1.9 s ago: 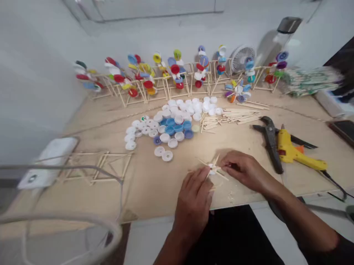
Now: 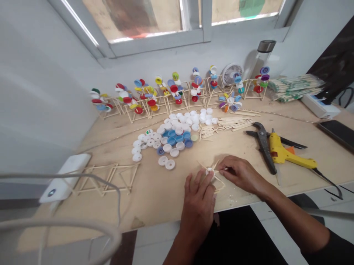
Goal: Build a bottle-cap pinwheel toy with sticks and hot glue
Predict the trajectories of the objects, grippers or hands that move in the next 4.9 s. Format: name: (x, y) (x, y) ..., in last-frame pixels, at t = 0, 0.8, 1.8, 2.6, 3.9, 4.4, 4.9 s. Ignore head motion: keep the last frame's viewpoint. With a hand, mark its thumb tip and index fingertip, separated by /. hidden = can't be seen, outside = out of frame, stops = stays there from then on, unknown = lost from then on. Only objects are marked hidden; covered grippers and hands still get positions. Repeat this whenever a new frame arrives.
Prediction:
short wooden stick: (220, 170) (245, 187) (261, 189) (227, 181) (221, 180) (221, 181) (218, 210)
short wooden stick: (217, 191) (214, 204) (215, 210) (205, 194) hidden hidden (208, 209)
left hand: (211, 193)/(217, 190) (212, 209)/(219, 209) (213, 215)/(219, 207) (204, 198)/(210, 192) (210, 198)/(218, 191) (210, 198)/(218, 193) (212, 213)/(221, 206)
right hand: (221, 171)/(219, 173) (246, 192)/(239, 186) (261, 186)/(262, 188) (230, 186)/(229, 187) (223, 181)/(222, 185) (224, 182)/(223, 186) (224, 213)/(219, 222)

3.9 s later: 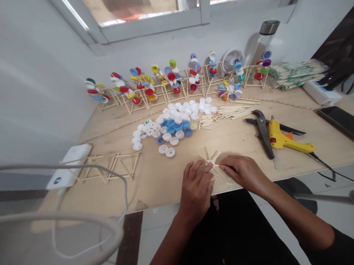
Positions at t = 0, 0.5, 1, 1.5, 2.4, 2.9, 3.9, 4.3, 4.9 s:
yellow hot glue gun: (282, 139) (282, 139) (282, 139) (282, 139) (283, 137) (272, 154) (240, 207) (241, 204) (243, 200)
short wooden stick: (220, 166) (219, 166) (216, 190) (207, 199) (199, 199) (199, 190) (197, 189) stops
short wooden stick: hidden hidden (206, 189) (199, 199) (191, 191) (191, 185) stops
left hand: (209, 181)/(217, 175) (209, 181)/(216, 176) (210, 192)/(219, 187) (209, 199)/(214, 204) (198, 189)/(207, 198) (197, 182)/(205, 187) (195, 182)/(203, 191) stops
right hand: (221, 165)/(221, 170) (222, 166)/(221, 171) (222, 191)/(217, 200) (214, 211)/(210, 220) (287, 145)/(287, 135) unknown

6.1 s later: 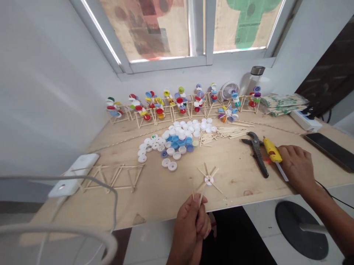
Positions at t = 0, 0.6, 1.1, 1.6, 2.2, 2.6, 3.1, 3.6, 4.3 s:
short wooden stick: (200, 200) (203, 196) (208, 195) (222, 178) (215, 178) stops
short wooden stick: (193, 197) (195, 193) (198, 195) (187, 196) (202, 190) (202, 190) (202, 190) (204, 192) (212, 199)
left hand: (198, 194)/(206, 204) (200, 190)/(210, 199) (203, 196)/(214, 212) (191, 196)/(200, 197) (201, 193)/(207, 184) (201, 193)/(207, 184) (201, 194)/(207, 185) (202, 195)/(209, 188) (209, 195)/(214, 195)
right hand: (277, 155)/(277, 152) (244, 195)/(237, 187) (209, 202)/(206, 200) (224, 182)/(224, 183) (218, 179)/(218, 182) stops

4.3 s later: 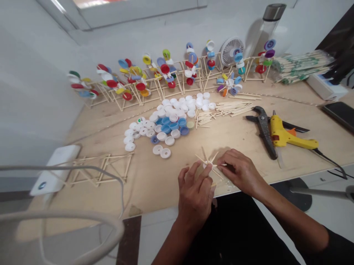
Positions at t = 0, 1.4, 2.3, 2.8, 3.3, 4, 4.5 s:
short wooden stick: hidden (223, 213) (237, 191) (241, 181) (226, 169) stops
short wooden stick: (213, 188) (219, 214) (193, 196) (219, 203) (213, 190) (214, 185) (216, 186)
left hand: (209, 184)/(215, 184) (223, 219)/(229, 243) (198, 198)/(206, 196) (216, 207)/(226, 206) (209, 191)/(216, 190) (212, 187)/(218, 187) (214, 187)/(219, 188)
right hand: (219, 165)/(218, 168) (226, 217)/(221, 222) (238, 187)/(234, 190) (240, 187)/(234, 182) (233, 173)/(224, 170) (227, 171)/(220, 170) (227, 171)/(224, 175)

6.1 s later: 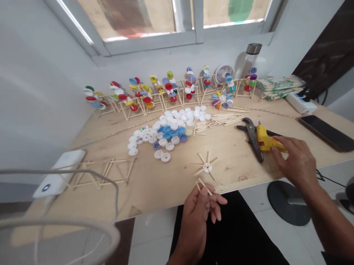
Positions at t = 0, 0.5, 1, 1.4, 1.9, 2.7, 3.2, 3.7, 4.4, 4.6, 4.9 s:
yellow hot glue gun: (268, 141) (266, 139) (263, 168) (241, 199) (241, 200) (242, 199) (244, 203) (272, 171) (310, 179) (259, 214) (319, 135)
short wooden stick: (206, 187) (202, 187) (201, 189) (202, 193) (202, 195) (202, 196) (203, 196) (203, 197) (185, 192) (186, 189) (176, 190)
short wooden stick: (199, 187) (196, 187) (195, 188) (196, 190) (196, 191) (196, 190) (196, 191) (196, 192) (178, 189) (180, 187) (170, 189)
left hand: (206, 185)/(214, 193) (203, 184)/(210, 193) (202, 186)/(208, 197) (202, 189)/(208, 201) (201, 191)/(207, 204) (202, 193)/(207, 207) (202, 193)/(208, 206) (201, 192)/(208, 206) (185, 190)/(193, 204) (184, 187)/(192, 200) (176, 188)/(184, 199)
right hand: (273, 147)/(271, 140) (271, 144)/(271, 137) (248, 180)/(248, 174) (230, 205)/(238, 209) (229, 206)/(243, 210) (230, 205)/(245, 210) (231, 208)/(248, 213) (257, 174)/(258, 173) (277, 176)/(277, 170) (248, 211)/(246, 208) (294, 138)/(301, 131)

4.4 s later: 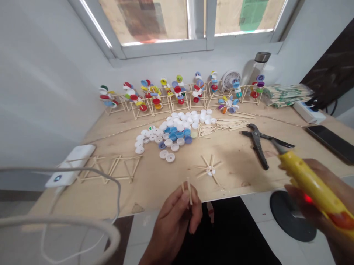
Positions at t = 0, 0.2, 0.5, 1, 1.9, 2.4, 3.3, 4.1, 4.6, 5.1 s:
yellow hot glue gun: (316, 189) (263, 221) (327, 146) (275, 142) (272, 147) stops
short wooden stick: (190, 193) (191, 190) (181, 190) (183, 197) (210, 192) (209, 190) (219, 172) stops
short wooden stick: (184, 189) (185, 187) (175, 189) (177, 194) (203, 189) (205, 194) (200, 183) (203, 184) stops
left hand: (190, 190)/(197, 205) (189, 188)/(196, 201) (181, 188)/(188, 200) (183, 195)/(190, 209) (209, 190)/(217, 198) (211, 194)/(221, 197) (199, 187)/(206, 178) (201, 186)/(209, 177) stops
right hand: (282, 184)/(283, 179) (251, 217)/(249, 214) (300, 147)/(308, 141) (276, 146)/(279, 147) (245, 184)/(238, 180) (213, 194)/(211, 186) (223, 175)/(220, 173) (222, 174)/(218, 174) stops

